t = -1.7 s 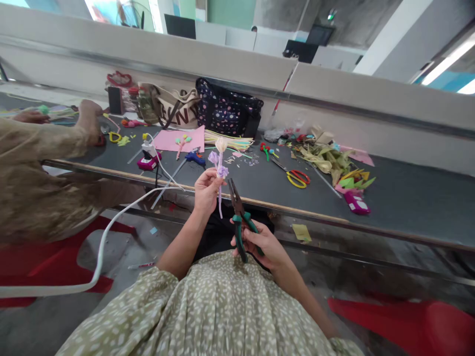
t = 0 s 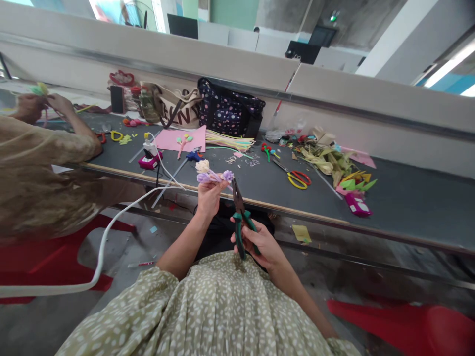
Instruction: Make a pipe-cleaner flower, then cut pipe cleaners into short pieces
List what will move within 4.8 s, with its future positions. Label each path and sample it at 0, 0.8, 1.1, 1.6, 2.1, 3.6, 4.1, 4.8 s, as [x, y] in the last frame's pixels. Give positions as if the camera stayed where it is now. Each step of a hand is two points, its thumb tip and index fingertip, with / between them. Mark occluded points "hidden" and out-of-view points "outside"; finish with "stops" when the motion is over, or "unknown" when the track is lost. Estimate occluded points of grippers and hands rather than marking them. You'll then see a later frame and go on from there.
purple and cream pipe-cleaner flower: [214, 176] [216, 179] [211, 177] [216, 182] hidden [223, 177] stops

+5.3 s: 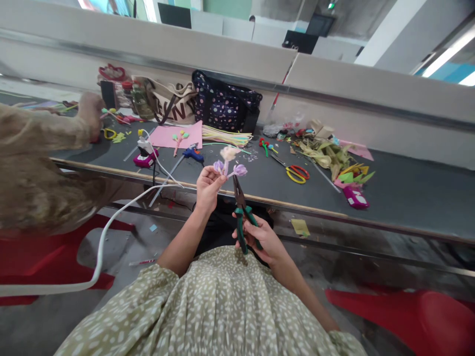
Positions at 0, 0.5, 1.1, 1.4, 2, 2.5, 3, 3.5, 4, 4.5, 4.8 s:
purple and cream pipe-cleaner flower: [226, 169] [229, 168] [234, 174] [236, 175] [236, 176] [229, 173] [228, 168] [226, 168] [229, 169] stops
left hand: [226, 177]/[218, 172] [227, 178]/[221, 175] [229, 182]/[225, 180] [229, 183]/[226, 181] [227, 183]/[225, 181] [225, 179]/[221, 178] [226, 178]/[222, 175] [228, 176]/[222, 173] [230, 178]/[224, 175] stops

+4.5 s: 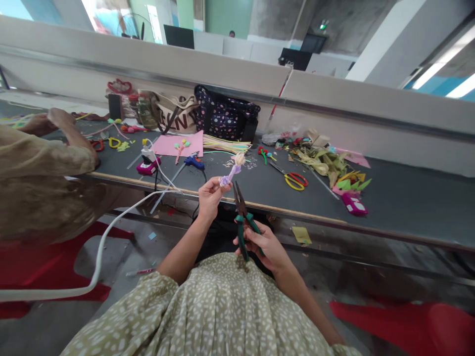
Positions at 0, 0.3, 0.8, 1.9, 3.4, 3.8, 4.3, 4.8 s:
purple and cream pipe-cleaner flower: [232, 174] [233, 175] [236, 180] [238, 182] [239, 184] [238, 184] [227, 180] [226, 178]

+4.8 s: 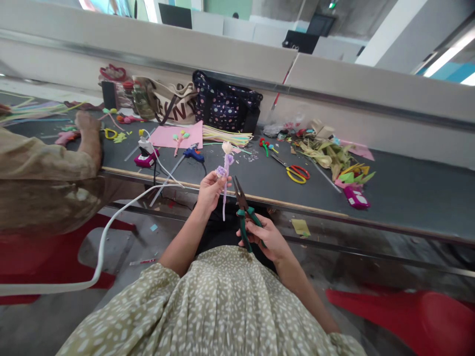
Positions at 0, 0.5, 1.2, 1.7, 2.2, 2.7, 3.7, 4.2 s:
purple and cream pipe-cleaner flower: [226, 171] [230, 173] [231, 174] [221, 171] [221, 170] [225, 169] [215, 176] [222, 188]

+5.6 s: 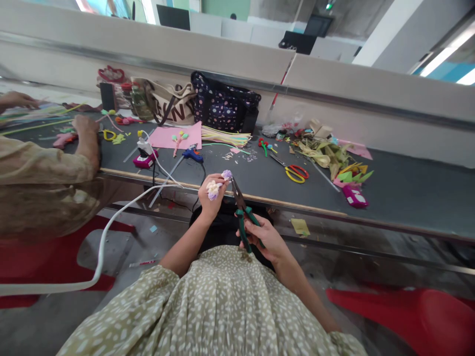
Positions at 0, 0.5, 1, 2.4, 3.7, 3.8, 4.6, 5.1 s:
purple and cream pipe-cleaner flower: [217, 185] [219, 184] [227, 183] [237, 192] [234, 183] [226, 183] stops
green-handled pliers: [243, 209] [244, 208] [255, 203] [263, 200] [264, 201] [263, 202] [256, 203] [256, 203]
left hand: [227, 182]/[224, 184] [227, 183]/[226, 183] [231, 181]/[231, 179] [225, 178]/[237, 180] [230, 177]/[226, 177] [229, 175]/[226, 178] [230, 182]/[230, 178] [229, 183]/[232, 175]
right hand: [245, 222]/[238, 216] [246, 222]/[238, 216] [255, 217]/[250, 210] [261, 211]/[257, 206] [263, 213]/[258, 204] [262, 214]/[257, 205] [257, 215]/[253, 209] [256, 215]/[252, 209]

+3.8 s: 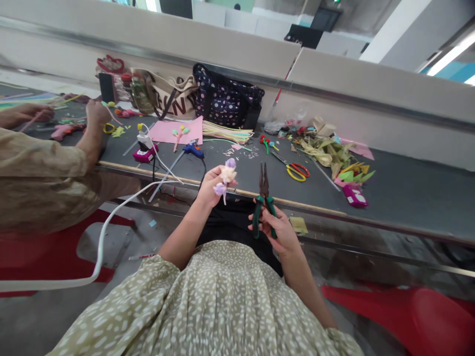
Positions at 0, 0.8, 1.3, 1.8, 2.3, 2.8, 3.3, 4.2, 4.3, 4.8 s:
purple and cream pipe-cleaner flower: [226, 179] [229, 179] [229, 179] [222, 172] [219, 172] stops
green-handled pliers: [263, 199] [257, 200] [256, 200] [254, 203] [243, 206] stops
right hand: [262, 211]/[258, 202] [257, 212]/[254, 206] [256, 212]/[252, 206] [254, 217]/[249, 209] [245, 220]/[239, 213] [243, 219]/[237, 212] [242, 218]/[238, 215] [244, 224]/[238, 217] stops

